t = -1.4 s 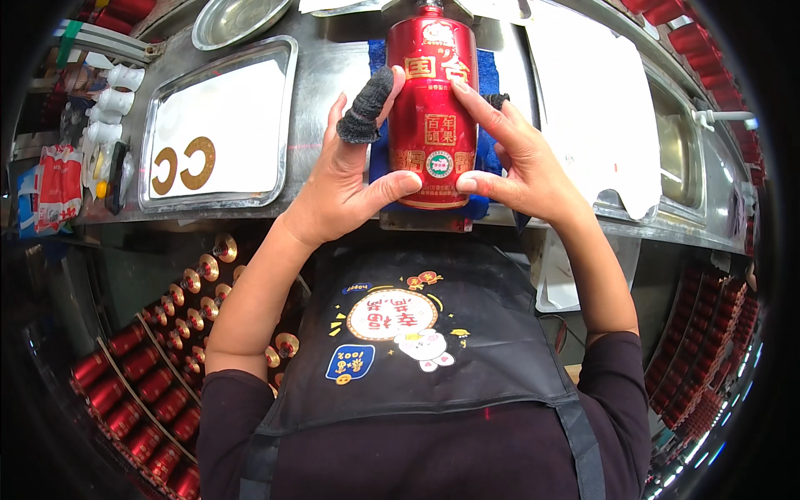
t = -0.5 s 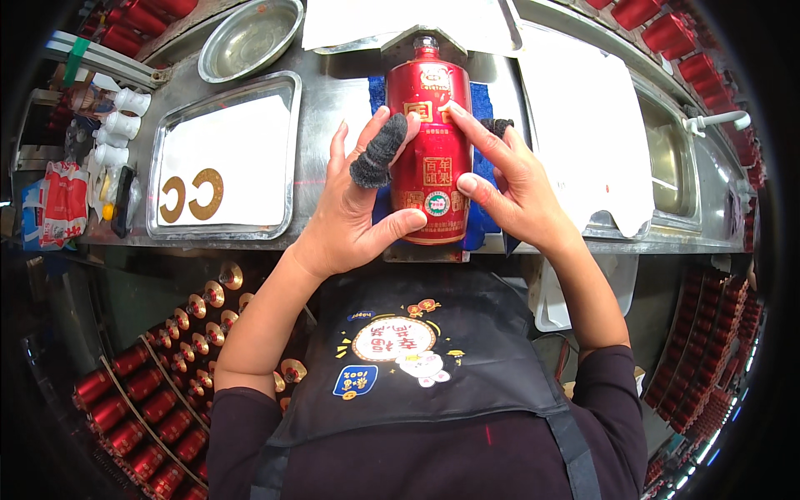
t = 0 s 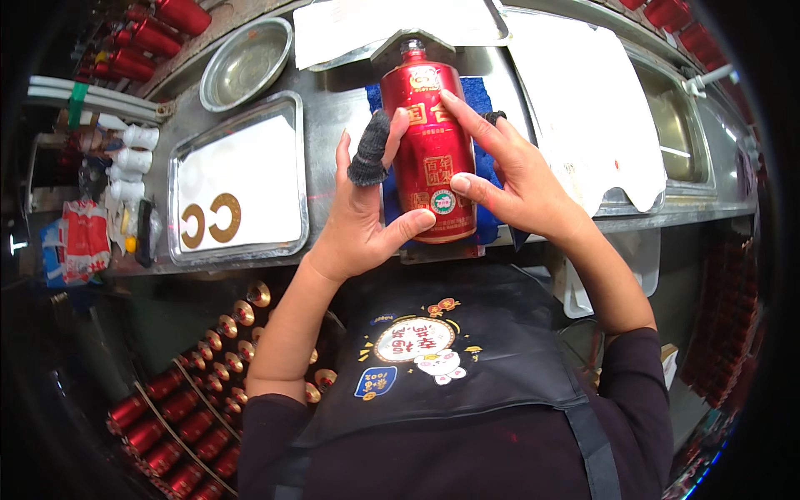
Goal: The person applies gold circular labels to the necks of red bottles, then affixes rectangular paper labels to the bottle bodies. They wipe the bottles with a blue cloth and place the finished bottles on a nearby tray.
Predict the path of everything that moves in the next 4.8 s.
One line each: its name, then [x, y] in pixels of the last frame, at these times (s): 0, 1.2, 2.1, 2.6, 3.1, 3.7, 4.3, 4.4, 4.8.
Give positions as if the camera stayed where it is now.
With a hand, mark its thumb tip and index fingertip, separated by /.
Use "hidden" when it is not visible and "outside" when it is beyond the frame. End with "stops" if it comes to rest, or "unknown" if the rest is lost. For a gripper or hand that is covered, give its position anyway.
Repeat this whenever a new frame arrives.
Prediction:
blue scraper card: [518, 234] [450, 130] [438, 258] [419, 255] [460, 218] [467, 192] [489, 173] [515, 148] [486, 192]
left hand: [434, 222]/[399, 121] [438, 233]/[368, 139] [373, 210]/[340, 146] [382, 233]/[350, 146] [455, 244]/[404, 138] [451, 238]/[392, 137] [446, 232]/[377, 136] [448, 233]/[382, 137] [463, 230]/[421, 142]
right hand: [462, 190]/[459, 106] [441, 107]/[437, 79] [454, 267]/[449, 263] [447, 273]/[438, 272] [482, 236]/[470, 225] [469, 214]/[475, 200] [489, 171]/[499, 164] [499, 153]/[509, 148] [477, 199]/[486, 187]

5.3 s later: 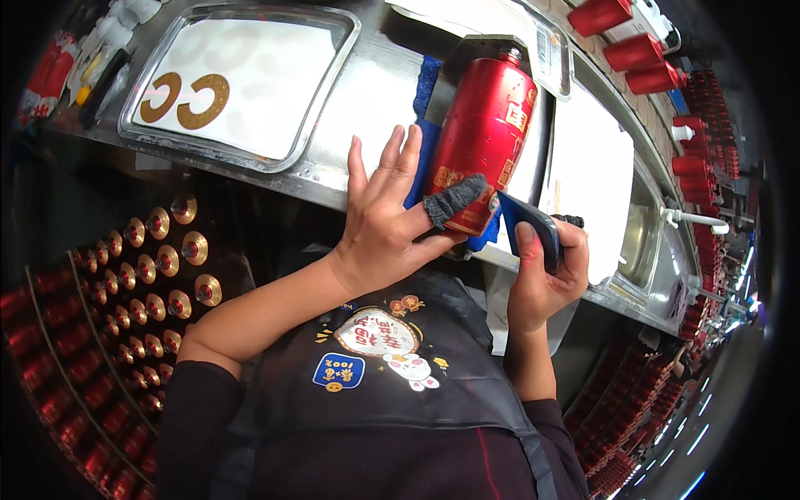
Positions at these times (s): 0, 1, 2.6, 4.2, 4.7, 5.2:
red bottle with gold lettering: [482, 140] [483, 139] [475, 145] [480, 146] [498, 142] [181, 444]
blue scraper card: [529, 229] [446, 252] [513, 174] [532, 268] hidden hidden
left hand: [449, 234]/[464, 185] [465, 219]/[463, 135] [434, 234]/[423, 135] [509, 75]/[483, 86] [523, 44]/[492, 41] [129, 427]/[102, 400]
right hand: [521, 232]/[537, 230] [461, 250]/[461, 236] [511, 185]/[521, 177] [508, 244]/[537, 200] [464, 221]/[529, 141] [327, 272]/[218, 268]

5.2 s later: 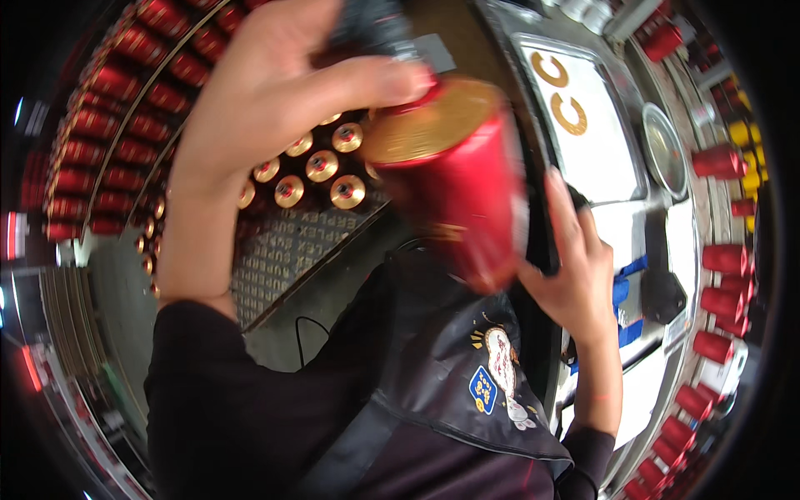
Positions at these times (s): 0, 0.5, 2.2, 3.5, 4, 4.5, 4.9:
red bottle with gold lettering: [452, 175] [300, 231] hidden hidden hidden hidden hidden
plain red bottle: hidden hidden [726, 162] [675, 264] [678, 250] [687, 255] [688, 260]
blue scraper card: hidden hidden [615, 356] hidden hidden hidden [644, 320]
gold C-shaped label: [570, 114] [570, 114] hidden [604, 135] [607, 144] [594, 121] [616, 109]
left hand: [422, 90]/[424, 53] [306, 229]/[294, 231] [740, 131]/[733, 124] [614, 160]/[609, 140] [605, 135]/[601, 117] [600, 107]/[602, 84] [617, 97]/[613, 84]
right hand: [534, 266]/[554, 183] [561, 280]/[593, 210] [628, 357]/[628, 348] [635, 271]/[665, 247] [633, 267]/[654, 242] [639, 272]/[674, 245] [636, 301]/[651, 285]

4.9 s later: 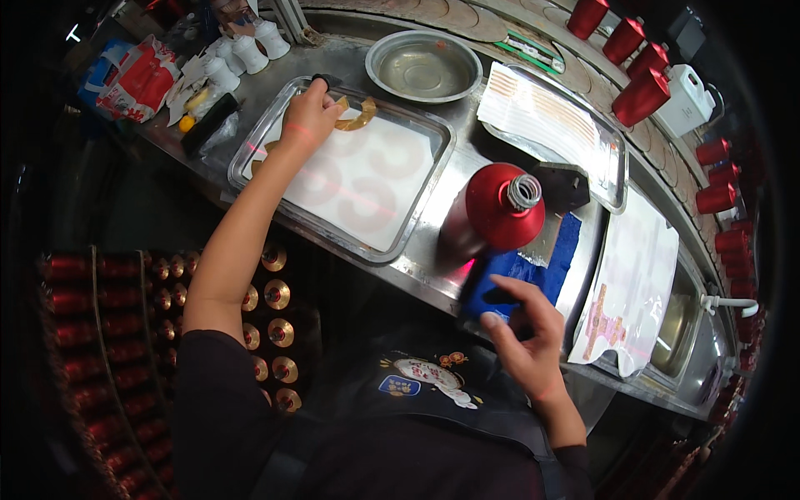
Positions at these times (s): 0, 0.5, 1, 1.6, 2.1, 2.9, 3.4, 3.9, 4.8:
plain red bottle: [495, 214] [495, 214] [495, 214] [497, 198] [498, 199] [498, 200] [499, 198] [498, 199] [497, 207]
blue scraper card: [519, 325] [417, 327] hidden hidden hidden hidden hidden hidden hidden
gold C-shaped label: [355, 115] [383, 238] [514, 235] [511, 217] stops
left hand: [339, 107]/[323, 103] [368, 221]/[352, 170] [476, 232]/[454, 186] [490, 215]/[469, 161] [491, 213]/[476, 165] [492, 210]/[475, 166] [481, 191]/[477, 163] [487, 201]/[477, 165] [478, 230]/[471, 188]
right hand: [486, 314]/[498, 276] [399, 275]/[393, 247] [553, 245]/[549, 214] [529, 217]/[531, 172] [530, 212]/[533, 172] [521, 218]/[527, 176] [520, 214]/[523, 175] [517, 218]/[529, 172] [512, 215]/[524, 176]

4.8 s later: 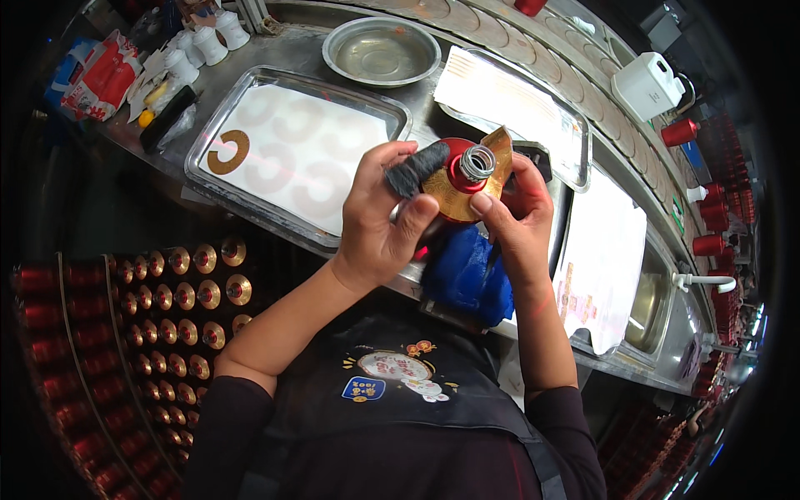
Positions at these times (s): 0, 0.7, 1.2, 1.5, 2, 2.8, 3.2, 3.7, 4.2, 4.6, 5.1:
plain red bottle: [455, 187] [442, 195] [440, 202] [437, 199] [442, 198] [430, 205] [427, 202] stops
blue scraper card: hidden hidden [499, 254] [484, 270] [480, 278] [469, 276] [471, 284] [477, 289] [460, 283] stops
gold C-shaped label: [464, 196] [454, 187] [448, 197] [441, 204] [455, 203] [439, 214] [437, 216] [438, 217] [433, 218] [438, 210] [432, 217]
left hand: [436, 211]/[427, 169] [473, 243]/[433, 172] [452, 245]/[438, 149] [440, 245]/[447, 150] [454, 214]/[451, 158] [440, 218]/[447, 163] [435, 217]/[445, 161] [434, 218]/[441, 158] [433, 216]/[440, 159] stops
right hand: [470, 195]/[481, 157] [481, 167]/[475, 148] [485, 188]/[478, 158] [472, 202]/[480, 162] [464, 206]/[476, 172] [463, 194]/[461, 179] [464, 196]/[464, 171] [467, 213]/[461, 186] [447, 200]/[460, 183] [449, 218]/[460, 189] [452, 204]/[462, 183]

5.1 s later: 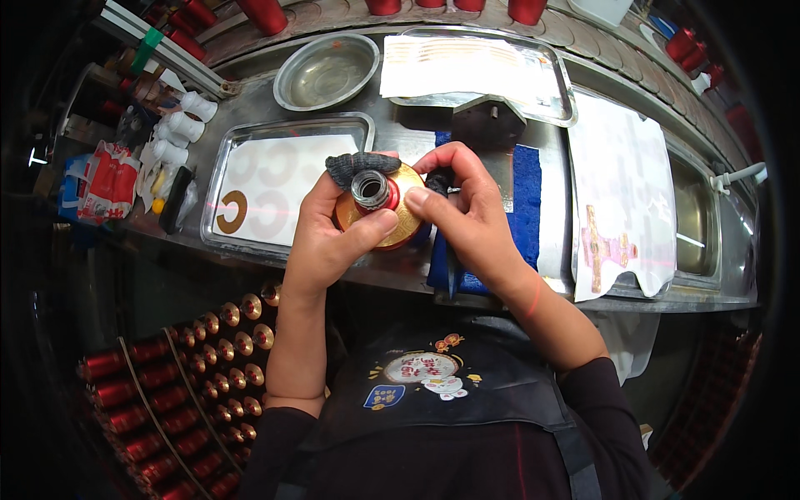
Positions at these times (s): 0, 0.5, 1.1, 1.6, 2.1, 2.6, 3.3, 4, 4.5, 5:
plain red bottle: [380, 206] [383, 207] [390, 209] [394, 208] [407, 197] stops
blue scraper card: [451, 272] [468, 243] [465, 192] [446, 217] [434, 205] [418, 221] [416, 222] [419, 229] [456, 177] [469, 154]
gold C-shaped label: [398, 216] [399, 212] [401, 217] [401, 218] [408, 206] [405, 213] [397, 206] [411, 195] [406, 211] [412, 208]
left hand: [389, 216]/[385, 159] [401, 219]/[375, 156] [414, 246]/[381, 170] [421, 243]/[387, 171] [426, 241]/[401, 153] [433, 229]/[389, 163] [442, 230]/[383, 163] [446, 219]/[376, 175] [434, 230]/[381, 172] [422, 248]/[381, 167]
right hand: [410, 197]/[419, 171] [456, 154]/[442, 169] [438, 176]/[451, 150] [446, 225]/[442, 211] [451, 217]/[446, 210] [434, 233]/[423, 228] [425, 235]/[419, 225] [433, 246]/[421, 234] [442, 168]/[448, 149] [444, 134]/[451, 119]

